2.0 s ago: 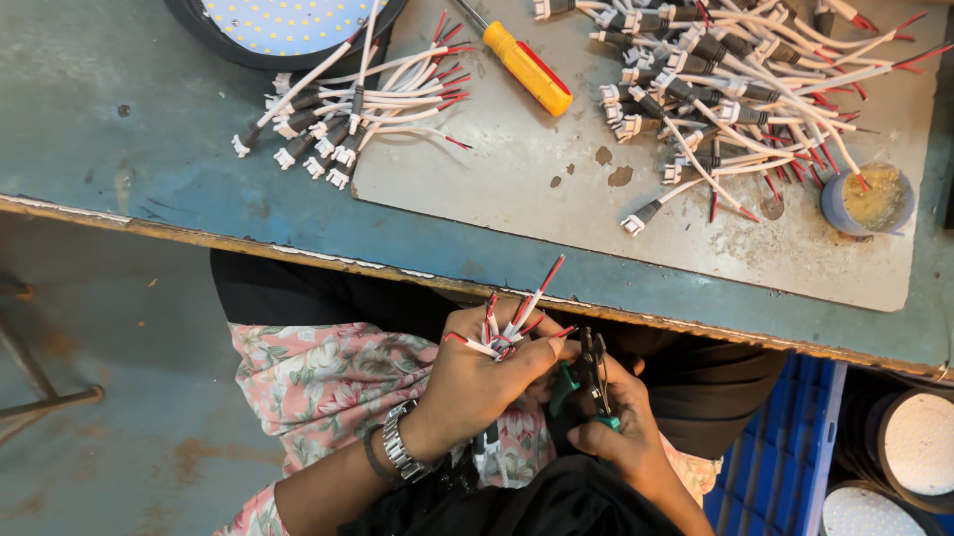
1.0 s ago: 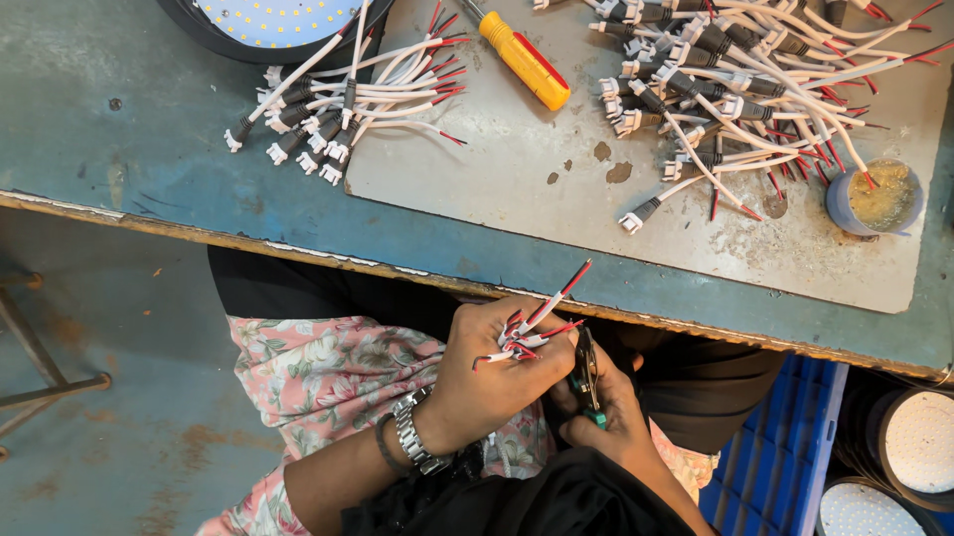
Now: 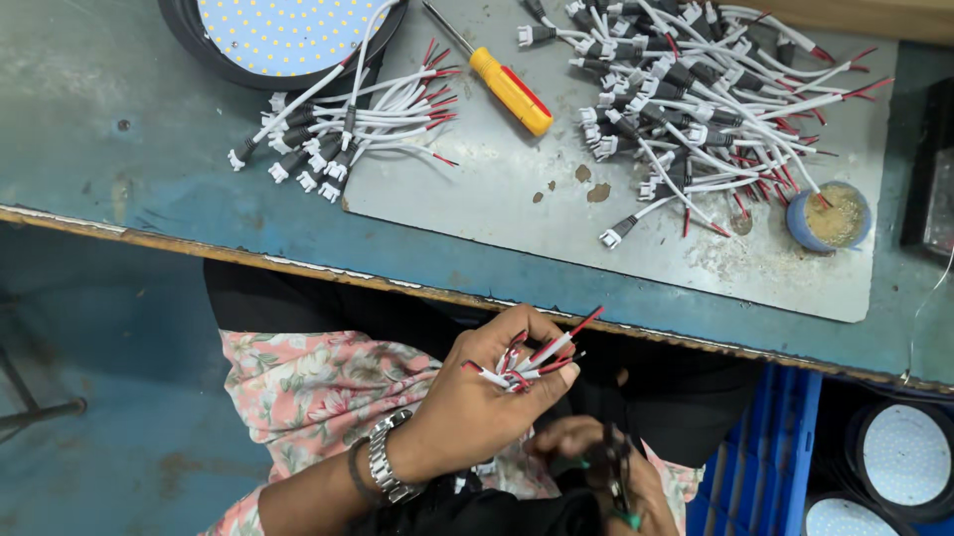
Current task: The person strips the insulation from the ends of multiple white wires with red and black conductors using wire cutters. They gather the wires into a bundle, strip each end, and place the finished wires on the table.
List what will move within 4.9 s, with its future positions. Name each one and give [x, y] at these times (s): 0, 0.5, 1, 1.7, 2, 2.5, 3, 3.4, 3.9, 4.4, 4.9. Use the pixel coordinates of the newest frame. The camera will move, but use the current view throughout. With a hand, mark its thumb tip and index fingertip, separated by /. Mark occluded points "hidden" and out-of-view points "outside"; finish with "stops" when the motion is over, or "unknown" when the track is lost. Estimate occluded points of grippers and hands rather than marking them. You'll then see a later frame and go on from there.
green-handled wire stripper: [616, 473] [628, 424] [594, 416] [590, 421] [596, 432] [705, 436] [705, 427] [696, 402] [640, 421] [667, 405] [606, 405]
bundle of white wires: [517, 372] [532, 367] [540, 375] [523, 362] [532, 379] [530, 372] [547, 367] [547, 367] [532, 366] [513, 357] [508, 359]
left hand: [564, 377]/[549, 368] [573, 369]/[566, 363] [564, 381]/[572, 364] [562, 381]/[559, 382] [568, 402]/[564, 398] [577, 390]/[565, 364] [581, 368]/[560, 374] [581, 366]/[555, 374] [580, 364]/[564, 376] [575, 361]/[581, 360] [570, 357]/[577, 354]
right hand: [623, 466]/[569, 446] [611, 462]/[597, 391] [558, 466]/[570, 384] [562, 470]/[567, 406] [560, 468]/[575, 425] [665, 492]/[669, 417] [641, 473]/[667, 385] [650, 456]/[657, 348] [632, 482]/[607, 364] [635, 476]/[622, 358] [582, 461]/[570, 382]

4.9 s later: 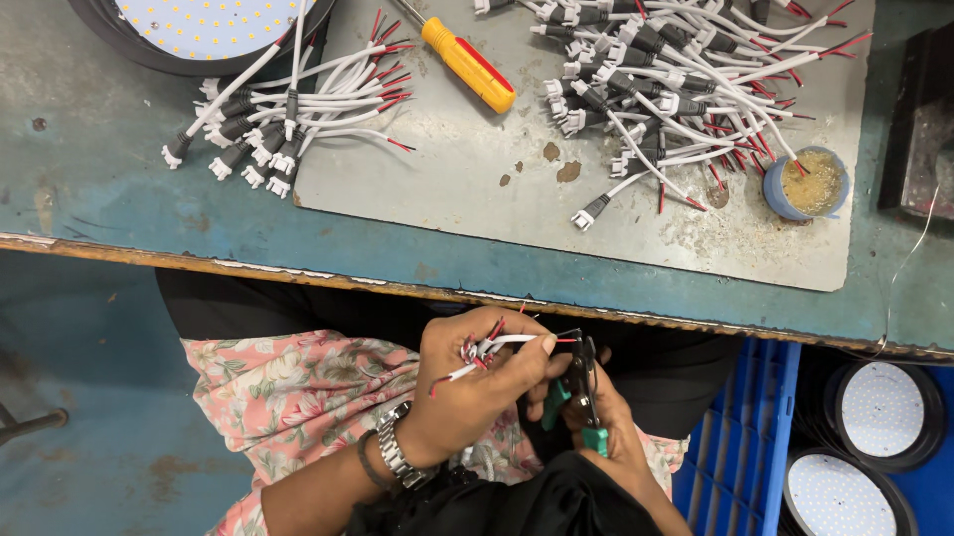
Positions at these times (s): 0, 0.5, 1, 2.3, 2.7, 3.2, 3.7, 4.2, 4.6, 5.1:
green-handled wire stripper: [584, 390] [577, 390] [576, 387] [648, 397] [574, 408] [571, 398] [571, 398] [598, 400] [585, 404] [568, 382]
bundle of white wires: [481, 354] [482, 358] [482, 363] [440, 369] [459, 375] [478, 406] [485, 415] [465, 363] [472, 347] [490, 367]
left hand: [544, 348]/[551, 345] [545, 347]/[552, 343] [544, 345]/[547, 336] [509, 350]/[512, 344] [515, 356]/[518, 344] [539, 381]/[524, 361] [534, 394]/[525, 367] [516, 381]/[498, 325] [505, 342]/[499, 324] [532, 368]/[522, 354]
right hand: [562, 449]/[549, 369] [550, 452]/[548, 367] [551, 450]/[548, 374] [631, 470]/[620, 386] [544, 466]/[538, 401] [546, 455]/[539, 379] [544, 460]/[536, 386] [577, 457]/[560, 386] [553, 462]/[547, 394] [561, 452]/[540, 358]

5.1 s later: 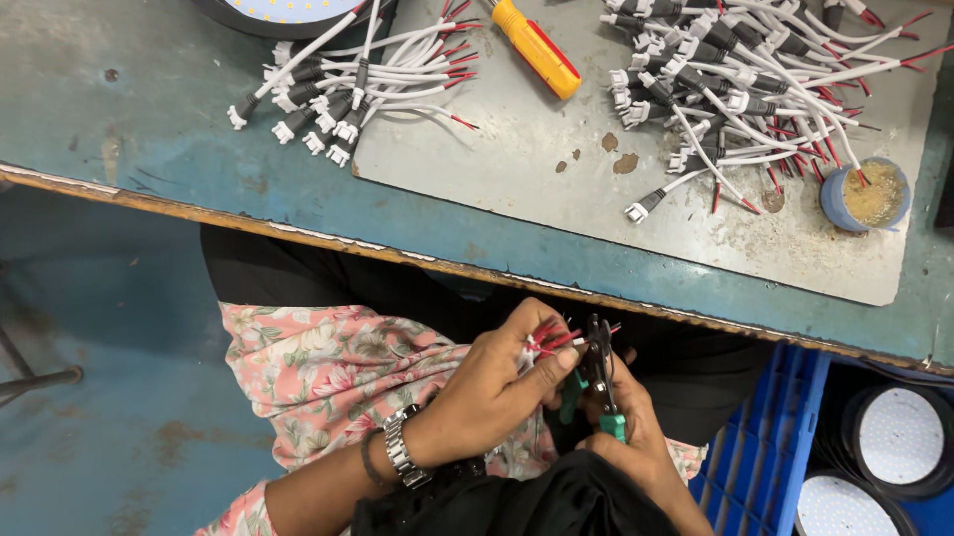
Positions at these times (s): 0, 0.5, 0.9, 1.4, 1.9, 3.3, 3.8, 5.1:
green-handled wire stripper: [601, 375] [598, 380] [596, 380] [594, 386] [591, 389] [595, 393] [593, 393] [785, 433]
bundle of white wires: [534, 351] [541, 346] [531, 349] [522, 347] [516, 343] [539, 359] [539, 353] [502, 353]
left hand: [577, 354]/[565, 342] [581, 345]/[570, 343] [582, 350]/[578, 351] [578, 353]/[571, 355] [570, 343]/[566, 357] [580, 353]/[577, 347] [579, 355]/[573, 351] [567, 341]/[541, 353]
right hand: [589, 443]/[572, 350] [588, 445]/[572, 352] [591, 446]/[574, 352] [585, 445]/[562, 362] [585, 440]/[552, 376] [588, 453]/[567, 361] [587, 449]/[564, 383] [730, 482]/[769, 427]

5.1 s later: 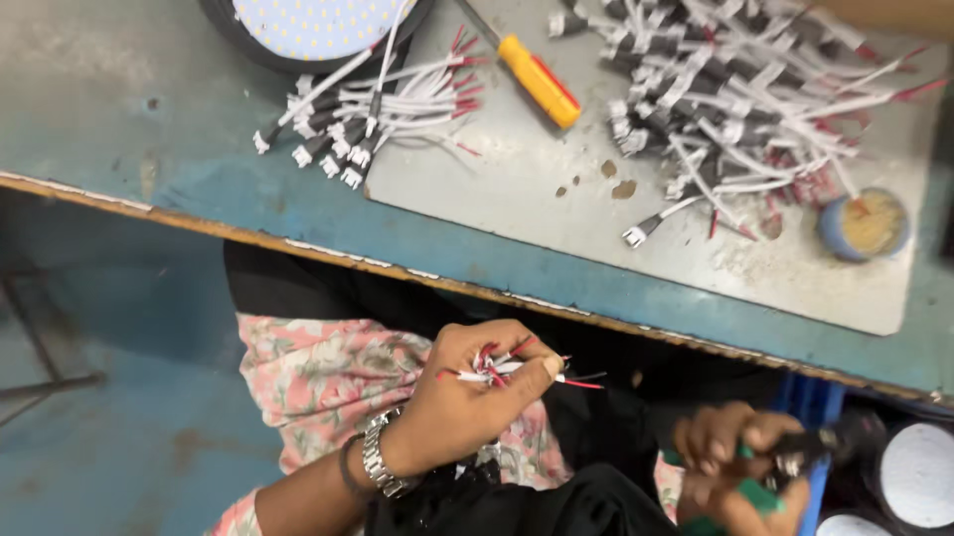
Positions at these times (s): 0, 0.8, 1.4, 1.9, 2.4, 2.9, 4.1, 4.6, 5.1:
green-handled wire stripper: [783, 462] [651, 382] [545, 393] [533, 377] [601, 380] outside [463, 109] [655, 353] [693, 433]
bundle of white wires: [490, 369] [447, 333] [427, 345] [414, 361] [307, 342] hidden [332, 336] [433, 401] [506, 422]
white wire with connector: hidden hidden hidden hidden [512, 356] outside [413, 149] stops
left hand: [554, 359]/[529, 371] [470, 288]/[512, 314] [465, 315]/[497, 273] [415, 292]/[472, 304] [253, 268]/[299, 325] unknown
right hand: [727, 511]/[766, 456] [629, 440]/[623, 362] [558, 468]/[485, 339] [550, 455]/[487, 329] [603, 478]/[540, 313] [527, 19]/outside [455, 143]/[416, 42] [646, 428]/[641, 283] [675, 504]/[670, 368]

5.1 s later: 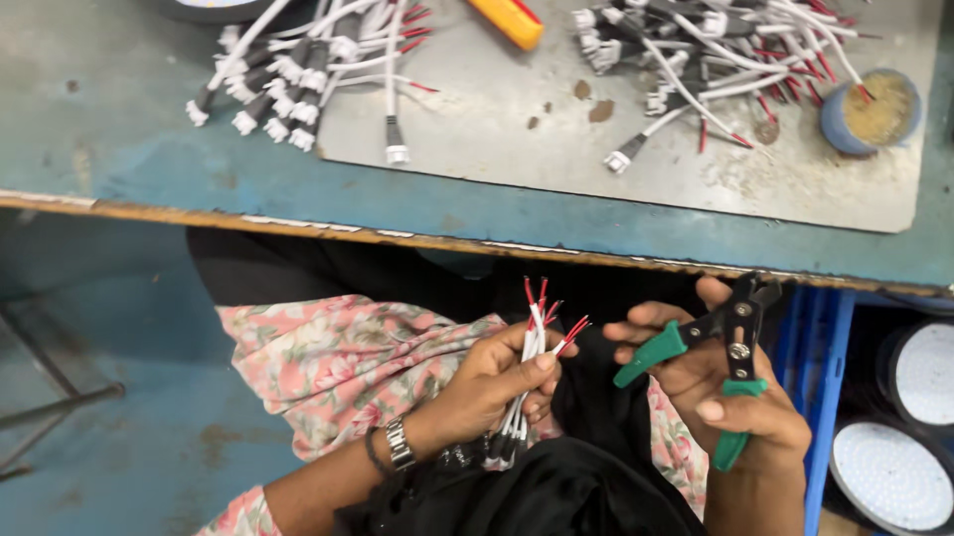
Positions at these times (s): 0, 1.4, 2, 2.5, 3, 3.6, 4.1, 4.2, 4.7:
green-handled wire stripper: [730, 342] [663, 306] [623, 318] [583, 332] [573, 332] [567, 329] [570, 329] [569, 329] [775, 382]
bundle of white wires: [531, 362] [516, 283] [498, 283] [487, 280] [485, 276] [487, 283] [488, 291] [490, 291] [369, 308]
left hand: [547, 358]/[568, 352] [543, 287]/[549, 289] [535, 286]/[534, 287] [540, 290]/[541, 290] [544, 288]/[542, 291] [548, 286]/[540, 290] [547, 291]/[549, 288] [551, 291]/[553, 288] [507, 316]/[508, 314]
right hand: [718, 416]/[698, 281] [629, 348]/[625, 278] [608, 365]/[585, 297] [582, 389]/[549, 319] [575, 388]/[540, 318] [563, 370]/[540, 305] [563, 364]/[549, 310] [563, 361]/[549, 316] [739, 367]/[731, 334]

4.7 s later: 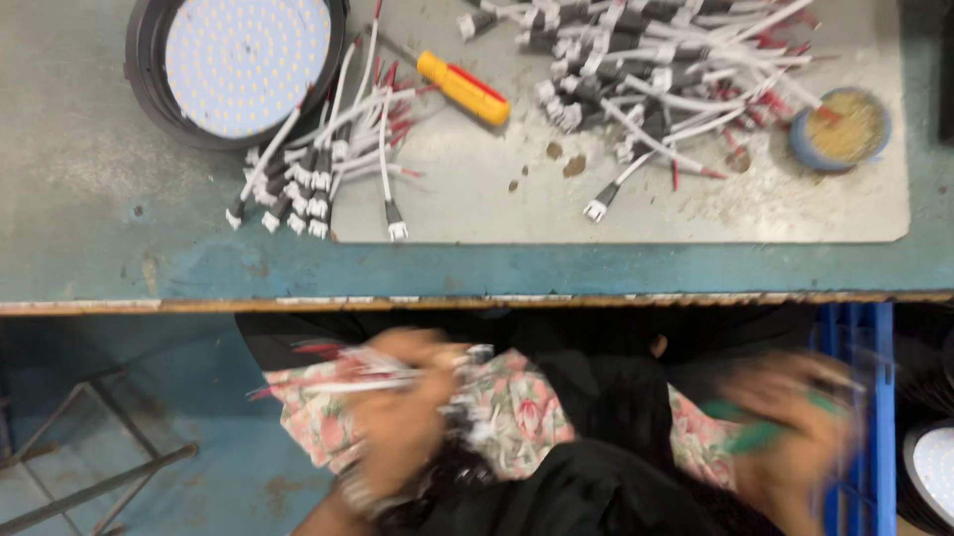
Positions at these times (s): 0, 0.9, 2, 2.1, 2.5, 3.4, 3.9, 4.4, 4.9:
green-handled wire stripper: [797, 405] [692, 327] [609, 363] [611, 364] [603, 369] [768, 387] [686, 359] [625, 374] [616, 368]
bundle of white wires: [385, 377] [541, 358] [533, 344] [532, 345] [529, 349] [450, 363] [525, 332] [510, 338] [514, 337]
left hand: [507, 370]/[509, 369] [588, 378]/[580, 370] [561, 346]/[568, 331] [566, 342]/[570, 329] [567, 348]/[563, 331] [551, 344]/[548, 339] [554, 333]/[553, 318] [568, 335]/[571, 340] [570, 333]/[578, 335]
right hand: [757, 392]/[747, 357] [705, 368]/[678, 328] [623, 446]/[580, 355] [622, 447]/[579, 356] [616, 448]/[579, 358] [696, 431]/[698, 354] [670, 447]/[646, 349] [598, 444]/[590, 369] [588, 431]/[579, 353]

